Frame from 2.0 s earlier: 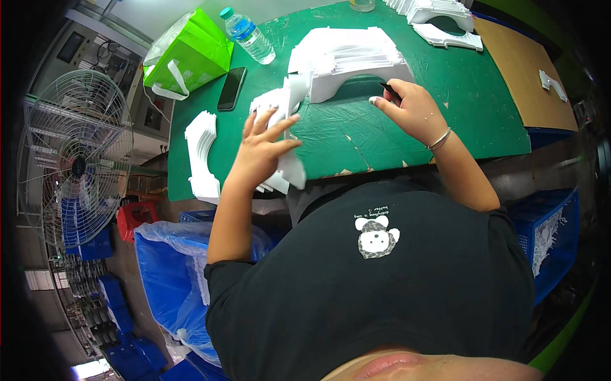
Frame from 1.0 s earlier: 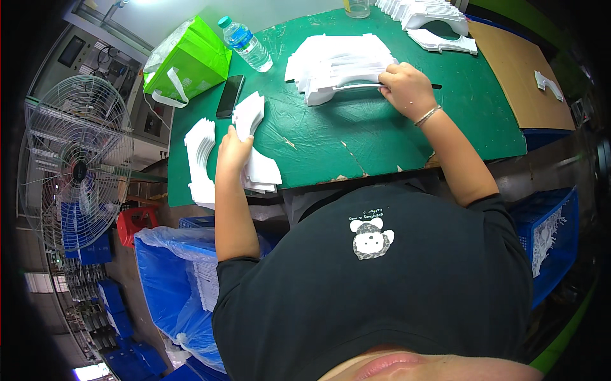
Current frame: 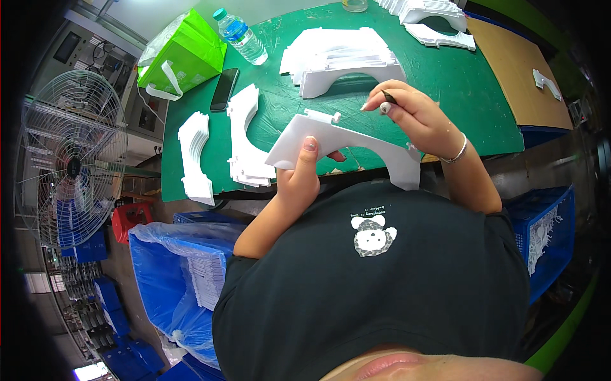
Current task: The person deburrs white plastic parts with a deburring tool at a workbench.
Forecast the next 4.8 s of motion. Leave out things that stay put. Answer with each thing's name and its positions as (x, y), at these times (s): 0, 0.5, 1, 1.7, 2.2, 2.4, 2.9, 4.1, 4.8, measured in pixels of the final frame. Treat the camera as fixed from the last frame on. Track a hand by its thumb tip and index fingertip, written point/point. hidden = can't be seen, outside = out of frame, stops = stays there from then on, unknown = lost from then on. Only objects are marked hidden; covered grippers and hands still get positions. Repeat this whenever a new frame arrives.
black deburring tool: (390, 98) (382, 140) (402, 124) (393, 132) (370, 129) (370, 134) (379, 138) (381, 141) (380, 148)
white arched plastic part: (353, 139) (358, 146) (372, 120) (367, 132) (358, 147) (357, 150) (357, 155) (361, 159) (364, 171)
left hand: (311, 137)/(328, 128) (322, 150)/(338, 135) (347, 166)/(340, 168) (354, 156)/(356, 137) (326, 147)/(345, 141) (331, 152)/(346, 143) (335, 161)/(348, 151) (339, 168)/(352, 162) (340, 182)/(358, 175)
right hand: (381, 110)/(371, 105) (367, 151)/(371, 139) (381, 135)/(399, 127) (373, 144)/(389, 134) (373, 133)/(360, 125) (370, 140)/(358, 127) (373, 140)/(359, 132) (379, 145)/(362, 138) (386, 152)/(367, 152)

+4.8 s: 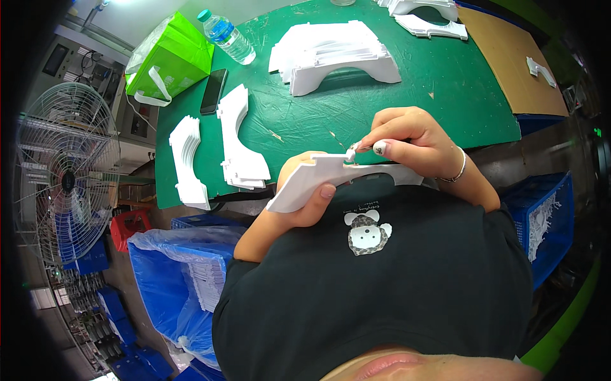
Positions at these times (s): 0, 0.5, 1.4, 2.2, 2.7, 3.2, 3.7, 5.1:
black deburring tool: (376, 146) (360, 145) (424, 118) (355, 131) (362, 156) (361, 166) (375, 124) (387, 76)
white arched plastic part: (361, 170) (361, 190) (328, 131) (312, 85) (327, 88) (352, 84) (287, 79) (293, 144)
left hand: (336, 183)/(354, 174) (347, 206)/(359, 187) (251, 141)/(276, 114) (332, 97)/(338, 90) (346, 100)/(352, 95) (369, 114)/(372, 110) (321, 83)/(323, 99) (297, 140)/(311, 117)
right hand: (382, 150)/(362, 150) (370, 147)/(357, 141) (410, 148)/(416, 141) (356, 142)/(354, 141) (354, 175)/(365, 164) (354, 179)/(381, 180) (354, 139)/(354, 135) (380, 85)/(367, 93)

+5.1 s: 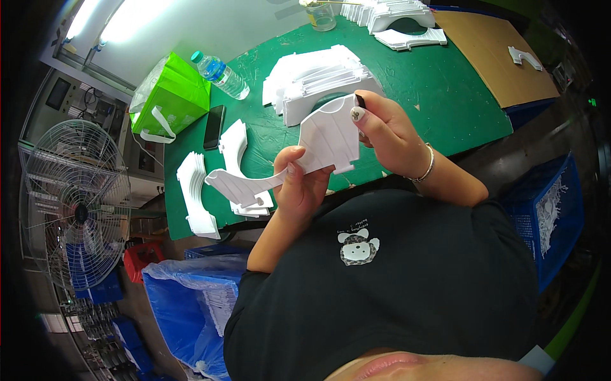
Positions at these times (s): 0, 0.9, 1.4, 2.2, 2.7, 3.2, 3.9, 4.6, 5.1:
black deburring tool: (360, 101) (355, 127) (349, 132) (346, 133) (356, 125) (348, 111) (354, 113) (339, 122) (372, 99)
white arched plastic part: (284, 174) (307, 191) (308, 197) (311, 208) (285, 182) (300, 160) (309, 168) (307, 182) (280, 145)
left hand: (288, 170)/(297, 149) (328, 167)/(340, 152) (334, 168)/(341, 156) (333, 172)/(337, 166) (314, 158)/(315, 142) (300, 153)/(321, 159) (314, 164)/(328, 168) (315, 181)/(331, 188) (284, 144)/(285, 126)
right hand: (354, 111)/(345, 119) (337, 134)/(344, 137) (335, 141)/(346, 143) (335, 142)/(340, 147) (338, 132)/(361, 138) (324, 126)/(352, 121) (334, 124)/(357, 121) (326, 134)/(338, 138) (352, 109)/(363, 113)

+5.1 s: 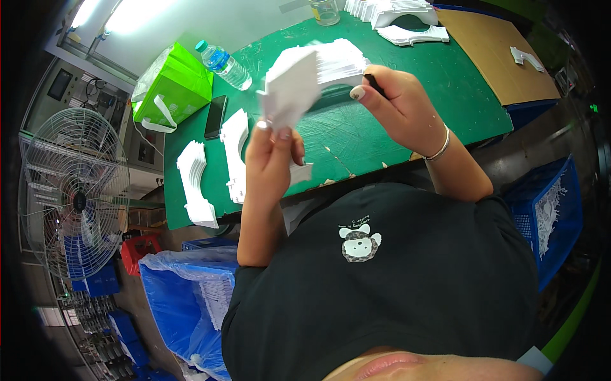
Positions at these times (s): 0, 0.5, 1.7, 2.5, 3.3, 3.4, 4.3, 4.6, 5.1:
black deburring tool: (374, 85) (378, 89) (395, 91) (344, 140) (383, 84) (360, 93) (343, 134) (334, 115) (337, 139)
white arched plastic part: (282, 129) (320, 129) (311, 134) (239, 134) (233, 163) (228, 160) stops
white arched plastic part: (336, 82) (336, 82) (336, 82) (336, 82) (325, 85) (326, 87) (330, 154) stops
left hand: (286, 129)/(287, 112) (305, 148)/(310, 124) (293, 153)/(296, 129) (254, 135)/(238, 113) (246, 155)/(217, 148) (274, 151)/(247, 133) (303, 158)/(313, 144) (311, 167)/(323, 153) (306, 166)/(321, 152)
right hand: (354, 93)/(364, 98) (360, 96)/(381, 102) (366, 109)/(400, 107) (334, 154)/(342, 152) (354, 87)/(356, 82) (355, 99)/(357, 92) (347, 137)/(327, 125) (348, 122)/(334, 108) (345, 140)/(330, 129)

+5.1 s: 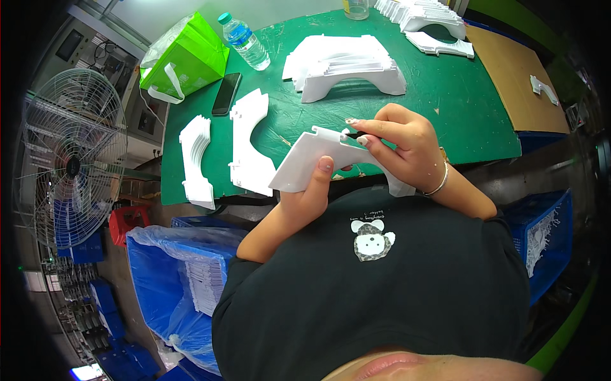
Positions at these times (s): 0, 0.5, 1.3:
black deburring tool: (361, 136) (380, 144) (370, 148)
white arched plastic part: (356, 155) (356, 164) (361, 182)
left hand: (326, 159)/(342, 147) (327, 171)/(340, 158) (338, 189)/(347, 171)
right hand: (369, 138)/(356, 125) (373, 144)/(356, 137) (372, 147)/(356, 142)

